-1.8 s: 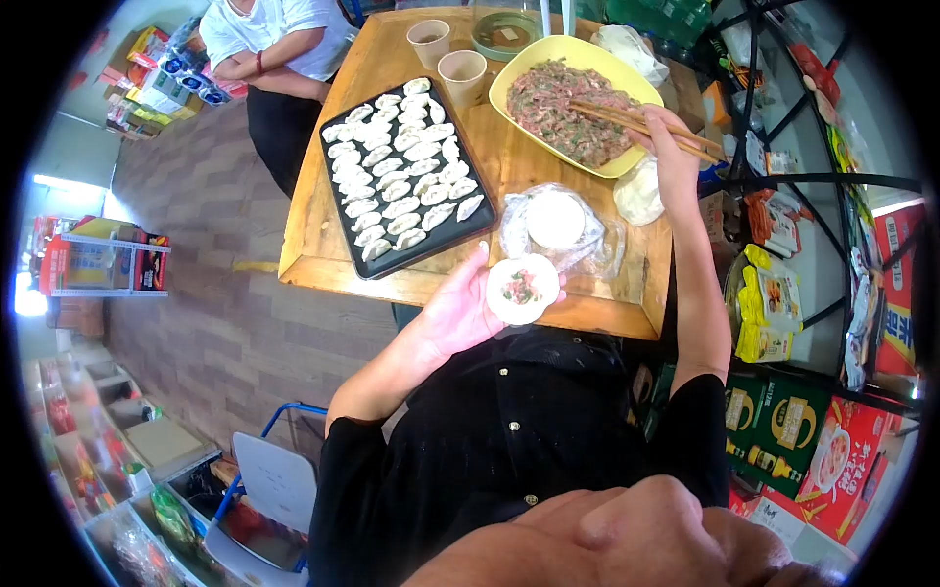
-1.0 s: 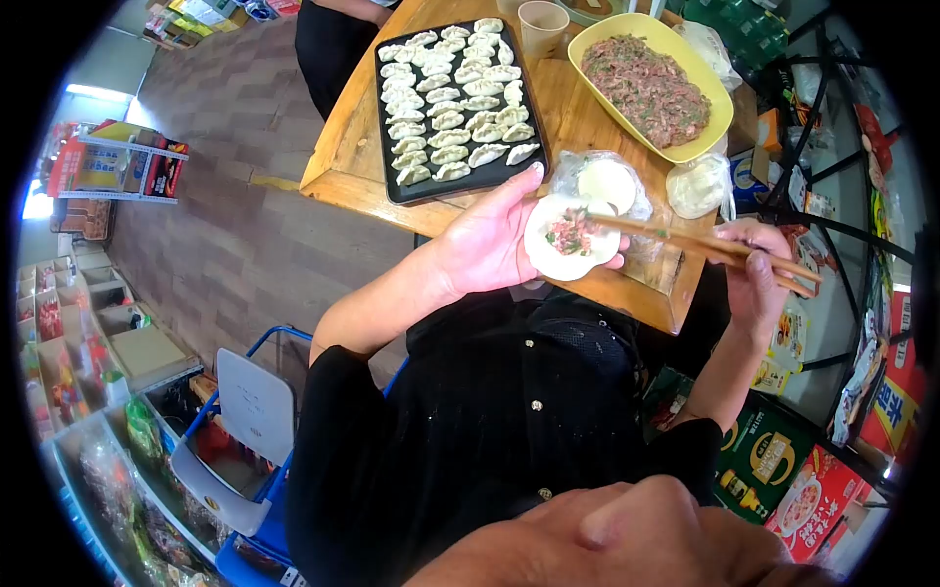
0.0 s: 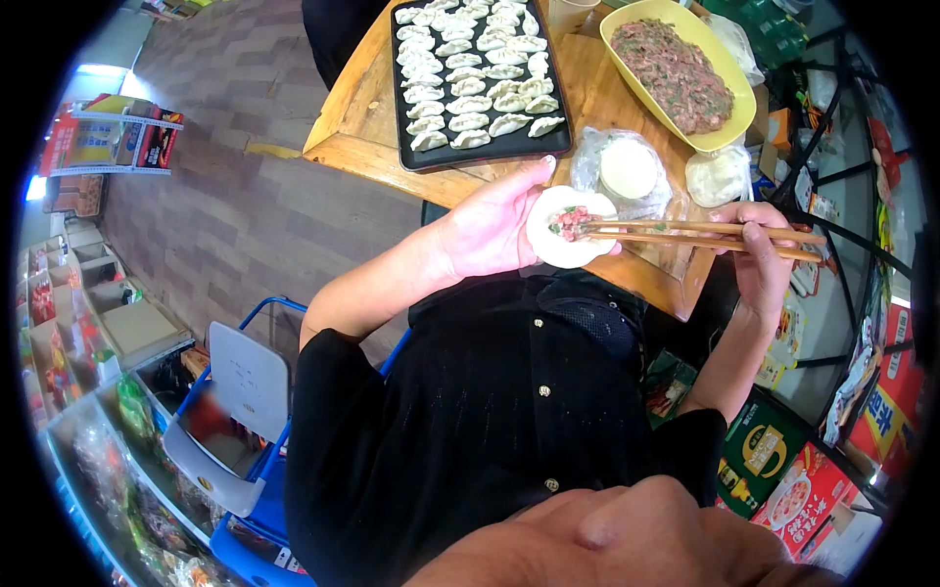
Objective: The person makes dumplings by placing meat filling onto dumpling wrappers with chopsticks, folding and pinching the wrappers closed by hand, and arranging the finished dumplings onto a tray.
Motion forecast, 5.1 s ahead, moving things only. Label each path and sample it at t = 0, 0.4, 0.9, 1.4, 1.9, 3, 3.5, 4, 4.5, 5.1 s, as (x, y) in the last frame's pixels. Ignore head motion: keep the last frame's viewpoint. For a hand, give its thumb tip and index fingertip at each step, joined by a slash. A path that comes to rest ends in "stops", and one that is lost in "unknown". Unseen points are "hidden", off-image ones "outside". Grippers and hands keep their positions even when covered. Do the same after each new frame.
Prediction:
pair of wooden chopsticks: (705, 235) (707, 232) (763, 152) stops
dumpling wrapper with meat filling: (571, 226) (576, 226) (584, 239) (603, 248) (608, 275) (650, 246) (681, 225) (666, 236) (673, 223) (673, 218)
left hand: (547, 154)/(607, 201) (548, 152)/(614, 206) (565, 166)/(621, 216) (591, 177)/(646, 220) (641, 280)/(641, 230) (578, 19)/outside (646, 49)/(653, 30) (647, 251)/(673, 213) (625, 264)/(651, 224) (645, 300)/(683, 240)
right hand: (748, 231)/(735, 218) (753, 238)/(739, 223) (769, 139)/(763, 131) (727, 205)/(711, 189) (653, 240)/(593, 227) (695, 232)/(642, 204) (734, 211)/(683, 170) (719, 216)/(674, 178) (726, 207)/(681, 167) (718, 205)/(672, 165)

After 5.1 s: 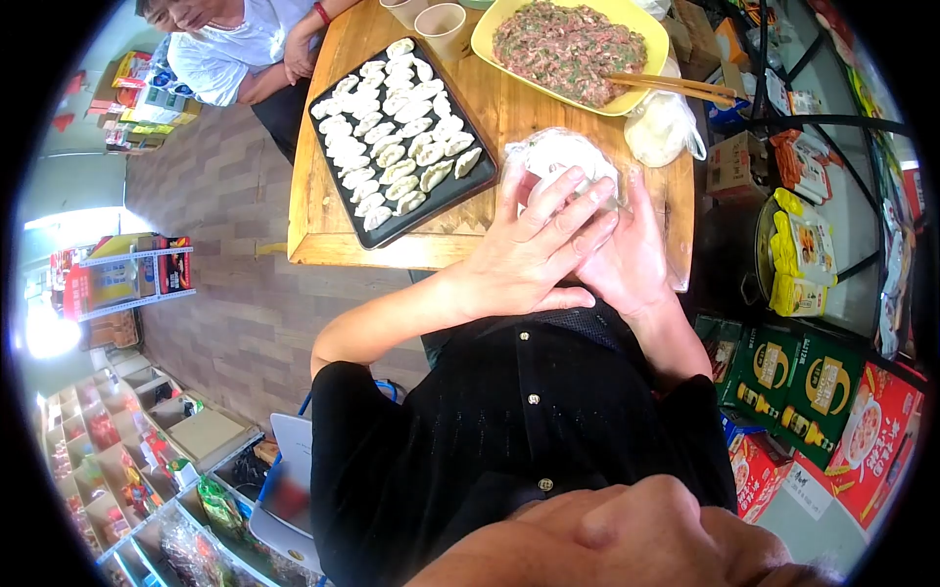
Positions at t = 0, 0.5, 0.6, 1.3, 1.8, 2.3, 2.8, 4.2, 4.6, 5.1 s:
dumpling wrapper with meat filling: (590, 208) (581, 210) (581, 211) (588, 203) (573, 223) (590, 216) (585, 217) (591, 280) (615, 272) (589, 284)
left hand: (592, 302)/(611, 226) (477, 72)/(470, 43) (461, 41)/(450, 23) (455, 20)/(439, 25) (577, 238)/(590, 202) (553, 277)/(581, 255) (571, 268)/(610, 282) (590, 339)/(623, 356) (603, 270)/(617, 201) (563, 264)/(560, 213)
right hand: (637, 172)/(566, 156) (637, 166)/(560, 155) (637, 166)/(557, 158) (642, 159)/(566, 149) (630, 174)/(557, 163) (649, 167)/(571, 157) (652, 174)/(571, 167) (665, 255)/(574, 227) (594, 296)/(570, 259) (615, 238)/(561, 220)

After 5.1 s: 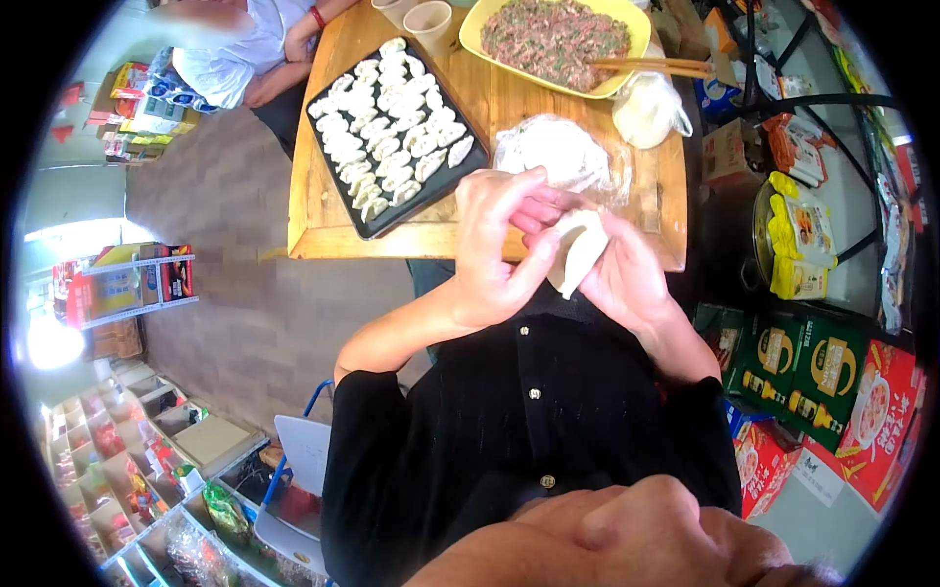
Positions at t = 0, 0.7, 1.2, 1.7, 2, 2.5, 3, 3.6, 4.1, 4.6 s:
dumpling wrapper with meat filling: (579, 249) (579, 226) (589, 230) (587, 230) (585, 240) (575, 231) (524, 229) (489, 249) (488, 240) (478, 235)
left hand: (551, 231)/(542, 175) (565, 254)/(563, 198) (570, 235)/(568, 182) (580, 239)/(564, 172) (582, 244)/(572, 181) (562, 237)/(562, 178) (524, 247)/(491, 177) (481, 254)/(456, 199) (472, 279)/(410, 198) (483, 252)/(495, 218)
right hand: (602, 205)/(549, 192) (582, 249)/(574, 166) (595, 233)/(569, 193) (618, 235)/(586, 195) (617, 242)/(583, 204) (574, 243)/(564, 220) (561, 236)/(548, 217) (510, 257)/(505, 238) (509, 236)/(503, 222) (492, 234)/(483, 213)

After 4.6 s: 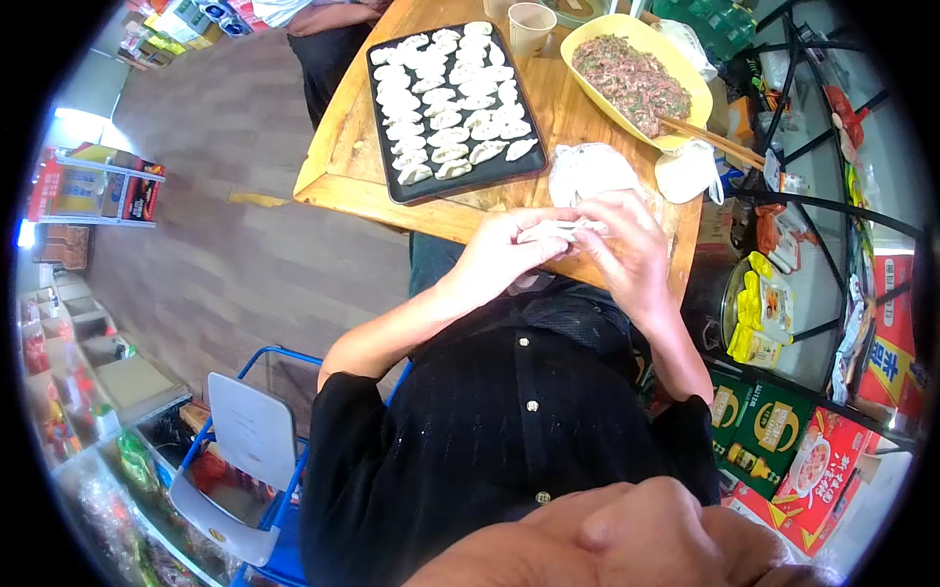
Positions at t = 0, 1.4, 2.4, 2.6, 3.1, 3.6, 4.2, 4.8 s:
dumpling wrapper with meat filling: (561, 230) (599, 223) (597, 218) (595, 218) (593, 226) (596, 226) (583, 228) (579, 236)
left hand: (562, 247)/(571, 220) (604, 227)/(599, 222) (598, 224)/(596, 214) (594, 226)/(594, 217) (596, 223)/(597, 212) (594, 237)/(599, 226) (584, 234)/(585, 225) (574, 228)/(572, 223)
right hand: (580, 233)/(582, 212) (607, 241)/(637, 205) (607, 231)/(636, 203) (602, 233)/(619, 215) (611, 240)/(646, 205) (605, 241)/(640, 203) (596, 236)/(640, 194) (589, 244)/(626, 199)

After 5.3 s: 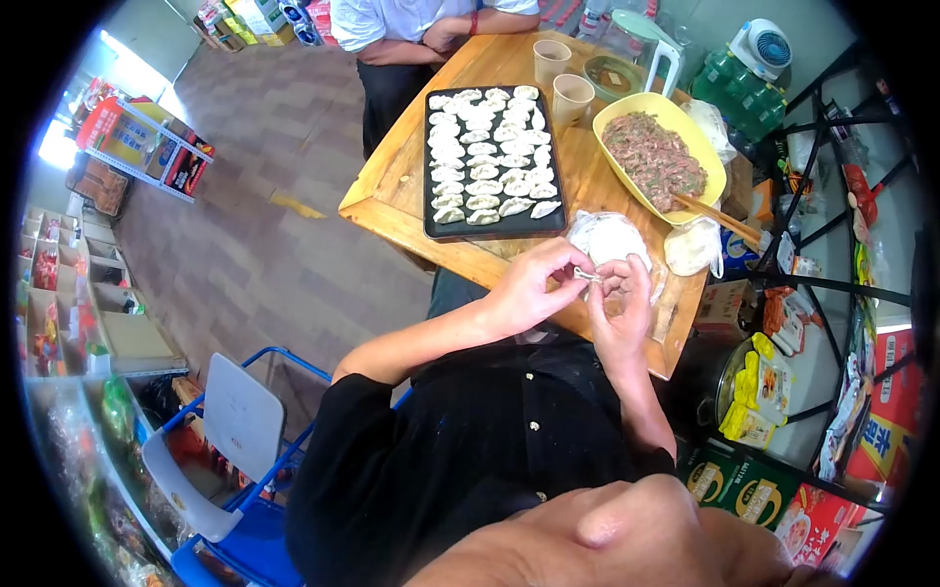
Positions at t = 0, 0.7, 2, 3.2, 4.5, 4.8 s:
dumpling wrapper with meat filling: (586, 277) (582, 279) (576, 274) (565, 282) (552, 221) (546, 221)
left hand: (582, 286)/(589, 275) (573, 273)/(581, 265) (563, 275)/(571, 259) (564, 282)/(574, 283) (558, 225)/(560, 217) (560, 212)/(557, 206)
right hand: (591, 285)/(627, 250) (587, 283)/(603, 264) (574, 280)/(586, 246) (581, 293)/(589, 262) (667, 309)/(667, 296) (665, 309)/(667, 296)

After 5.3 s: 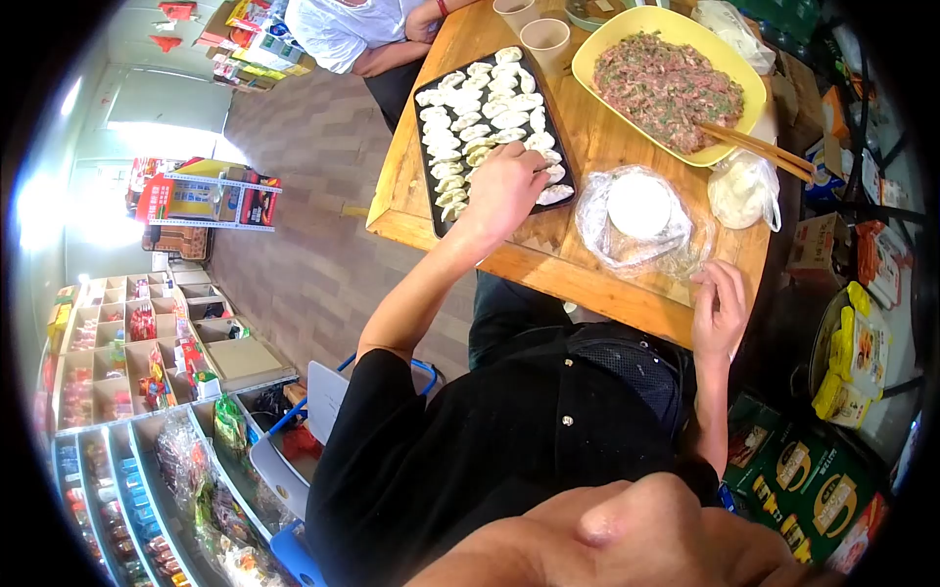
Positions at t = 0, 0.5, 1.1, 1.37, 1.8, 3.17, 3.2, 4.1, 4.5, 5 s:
left hand: (545, 177)/(540, 169) (549, 181)/(547, 172) (398, 96)/(396, 88) (516, 239)/(520, 237) (617, 247)/(633, 227) (646, 240)/(656, 208) (647, 240)/(656, 208) (630, 194)/(638, 173) (653, 204)/(667, 190) (655, 201)/(665, 185)
right hand: (710, 281)/(708, 265) (710, 282)/(707, 265) (704, 291)/(705, 277) (731, 291)/(725, 277) (703, 257)/(696, 243) (683, 220)/(687, 197) (682, 220)/(687, 196) (684, 228)/(687, 197) (679, 225)/(694, 193) (683, 225)/(694, 192)

